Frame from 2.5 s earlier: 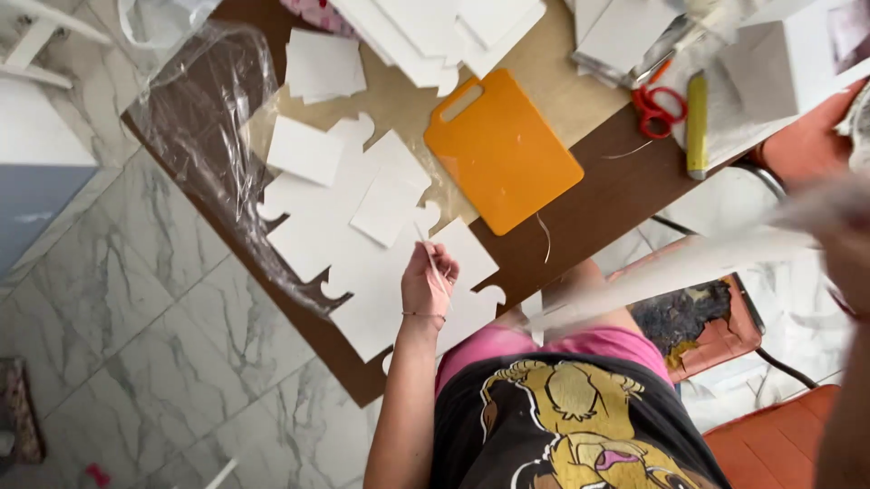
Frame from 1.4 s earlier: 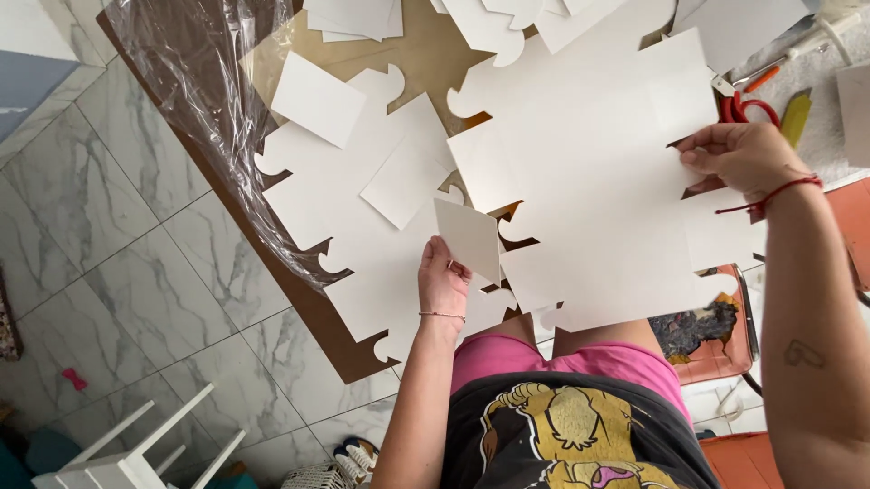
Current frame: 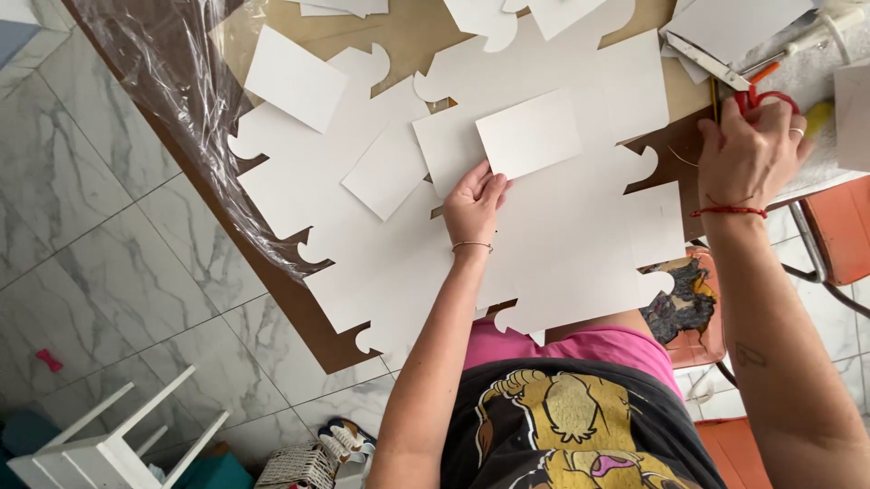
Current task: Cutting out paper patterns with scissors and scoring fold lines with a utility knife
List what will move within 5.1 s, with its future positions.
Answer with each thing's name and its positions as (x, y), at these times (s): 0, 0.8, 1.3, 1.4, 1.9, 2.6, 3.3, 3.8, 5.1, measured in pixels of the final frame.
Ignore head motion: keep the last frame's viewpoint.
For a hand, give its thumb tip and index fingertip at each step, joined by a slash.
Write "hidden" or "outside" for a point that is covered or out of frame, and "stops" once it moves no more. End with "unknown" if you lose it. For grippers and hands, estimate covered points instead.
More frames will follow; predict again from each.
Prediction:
small white rectangular card: (529, 133) (512, 119) stops
yellow and black pencil: (715, 99) (692, 122) (602, 120) (602, 122) stops
left hand: (499, 175)/(491, 161) (459, 170)/(456, 151) (474, 171)/(476, 151) (475, 172)/(478, 154) (476, 179)/(475, 154) (463, 200)/(477, 164) (523, 165)/(550, 132) stops
right hand: (702, 122)/(727, 112) (693, 154)/(688, 154) (574, 127)/(570, 131) (573, 128)/(570, 132) (571, 134)/(573, 138) (570, 135)/(570, 139) stops

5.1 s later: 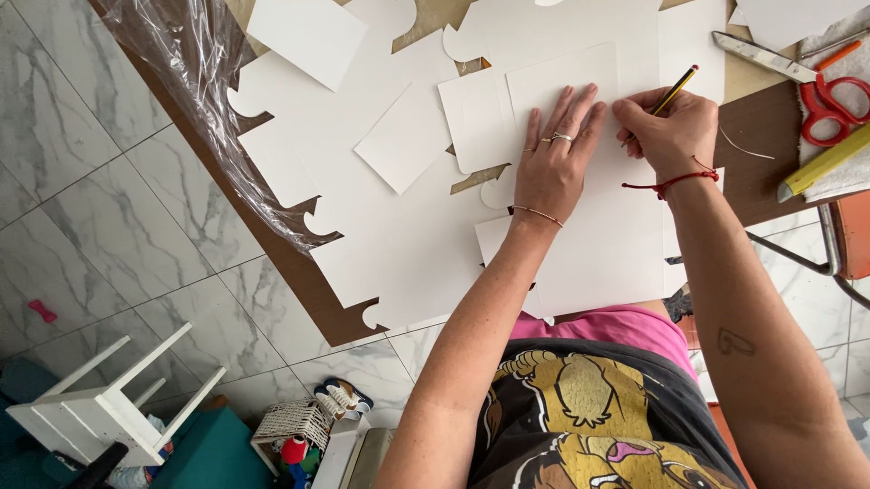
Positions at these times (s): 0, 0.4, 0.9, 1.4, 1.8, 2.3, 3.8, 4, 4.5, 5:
left hand: (568, 133)/(601, 103) (568, 134)/(600, 104) (563, 136)/(600, 104) (565, 135)/(601, 103) (570, 132)/(602, 101) (550, 134)/(595, 93) (501, 122)/(503, 103) (507, 124)/(511, 105) (505, 141)/(517, 107) (509, 139)/(518, 111)
right hand: (623, 107)/(619, 114) (623, 110)/(618, 114) (623, 108)/(618, 115) (623, 107)/(620, 114) (622, 104)/(619, 113) (623, 106)/(621, 112) (616, 104)/(637, 112) stops

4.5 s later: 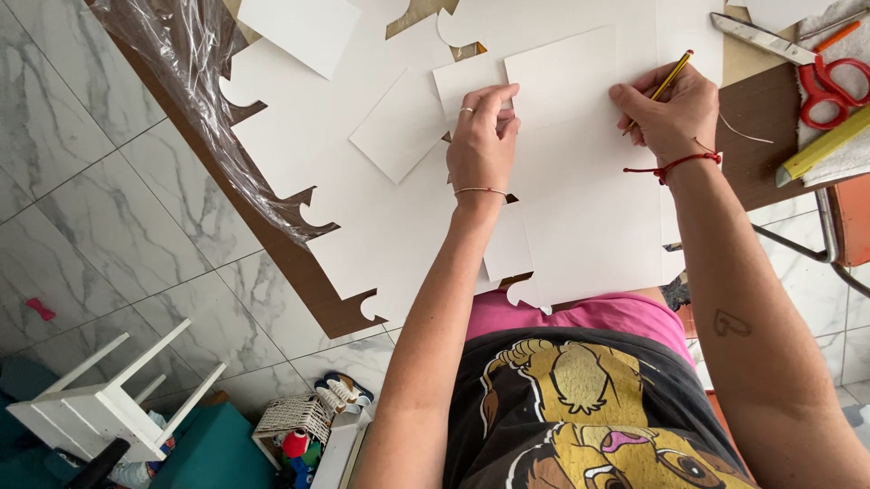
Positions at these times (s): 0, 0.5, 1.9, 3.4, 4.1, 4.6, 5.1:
yellow and black pencil: (659, 90) (661, 91) (663, 86) (706, 47) (561, 37) (552, 41) (552, 41)
left hand: (503, 127)/(515, 92) (507, 125)/(516, 96) (501, 119)/(529, 89) (606, 126)/(600, 73) (587, 123)/(595, 79) (578, 131)/(598, 82) (577, 134)/(602, 82)
right hand: (615, 90)/(637, 97) (617, 92)/(640, 95) (619, 88)/(639, 95) (723, 17)/(662, 41) (584, 29)/(574, 34) (574, 36)/(562, 37) (574, 39)/(560, 40)

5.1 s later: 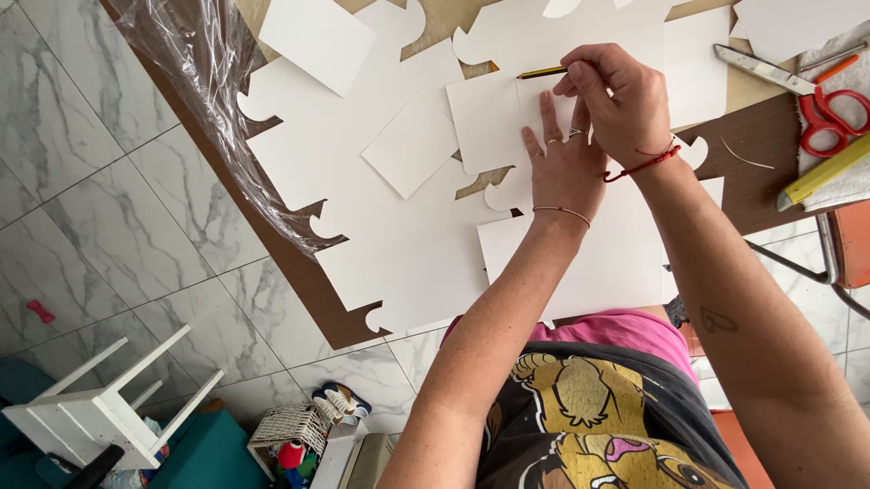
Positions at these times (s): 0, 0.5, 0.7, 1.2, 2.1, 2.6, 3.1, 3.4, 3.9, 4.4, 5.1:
yellow and black pencil: (559, 69) (571, 69) (558, 71) (572, 64) (648, 78) (647, 74) (650, 154) (620, 153) (564, 163) (679, 139) (531, 119)
left hand: (580, 155)/(606, 107) (613, 144)/(600, 102) (583, 151)/(602, 102) (617, 148)/(602, 99) (608, 149)/(606, 97) (605, 150)/(606, 99) (593, 135)/(607, 98) (549, 118)/(569, 108) (522, 134)/(555, 124) (527, 125)/(560, 120) (559, 150)/(567, 133)
right hand: (580, 68)/(567, 69) (593, 62)/(583, 66) (581, 67)/(569, 67) (597, 58)/(587, 59) (641, 79)/(646, 61) (637, 76)/(641, 57) (641, 155)/(644, 138) (616, 154)/(616, 147) (558, 160)/(555, 157) (672, 132)/(671, 133) (529, 125)/(533, 126)

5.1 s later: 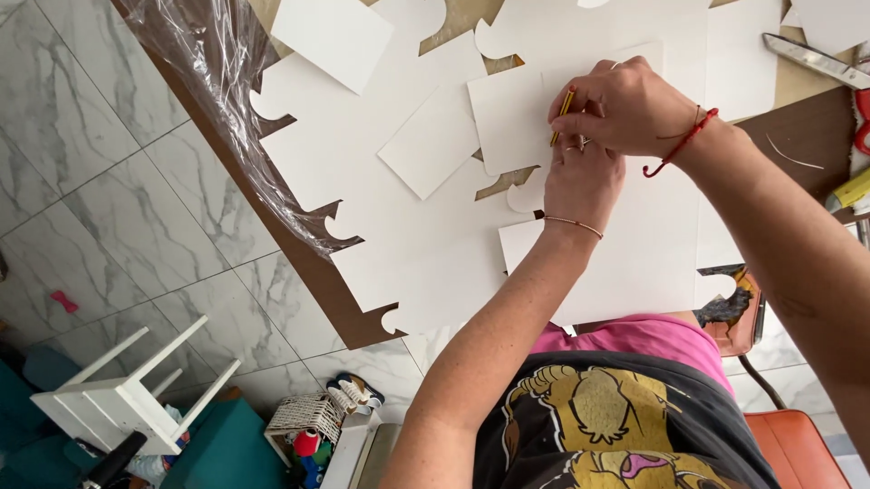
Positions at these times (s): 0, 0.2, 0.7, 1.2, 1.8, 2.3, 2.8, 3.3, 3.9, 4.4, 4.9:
small white rectangular card: (605, 95) (605, 95) (605, 95) (605, 95) (608, 92) (523, 112) (416, 128) stops
yellow and black pencil: (561, 117) (563, 93) (580, 40) (606, 44) (770, 66) (791, 108) stops
yellow utility knife: (850, 192) (850, 192) (850, 192) (850, 192) (850, 192) (850, 192) outside outside (709, 103) (686, 83) (672, 94)
left hand: (589, 149)/(599, 130) (598, 137)/(606, 104) (611, 129)/(612, 102) (609, 130)/(609, 122) (582, 120)/(590, 58) (505, 117)/(482, 112) (494, 247)/(483, 241) (530, 277)/(520, 275) (572, 153)/(567, 101) (551, 142)/(551, 92) (546, 131)/(550, 89)
right hand: (559, 123)/(564, 124) (560, 98)/(560, 102) (573, 43)/(573, 43) (601, 46)/(601, 41) (758, 63)/(772, 72) outside (859, 160)/outside (810, 252)/(861, 216) (688, 126)/(702, 87) (683, 118)/(697, 76) (678, 138)/(688, 109)

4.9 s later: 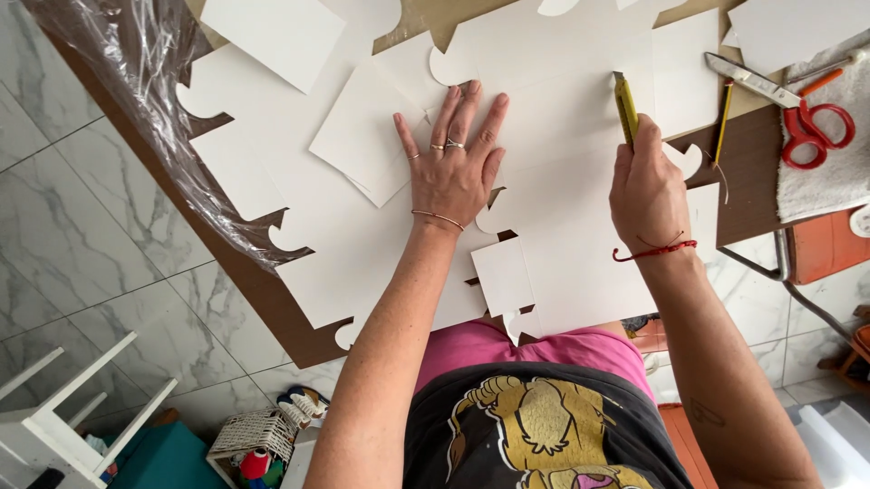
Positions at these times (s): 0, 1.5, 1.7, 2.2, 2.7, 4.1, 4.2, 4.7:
large white die-cut cardboard sheet: (571, 160) (571, 160) (571, 160) (571, 160) (571, 160) (602, 168) (607, 166) (593, 164)
yellow utility knife: (627, 110) (630, 177) (631, 180) (631, 186) (641, 188) (716, 98) (729, 95) (671, 119)
left hand: (501, 141)/(504, 98) (501, 143)/(504, 99) (501, 143)/(505, 99) (502, 146)/(505, 101) (503, 148)/(507, 101) (507, 166)/(499, 147) (510, 159)/(506, 148) (488, 121)/(513, 108)
right hand: (626, 151)/(635, 123) (628, 214)/(637, 189) (629, 216)/(637, 192) (628, 222)/(635, 200) (645, 219)/(648, 198) (700, 126)/(695, 123) (713, 121)/(709, 117) (646, 159)/(652, 142)

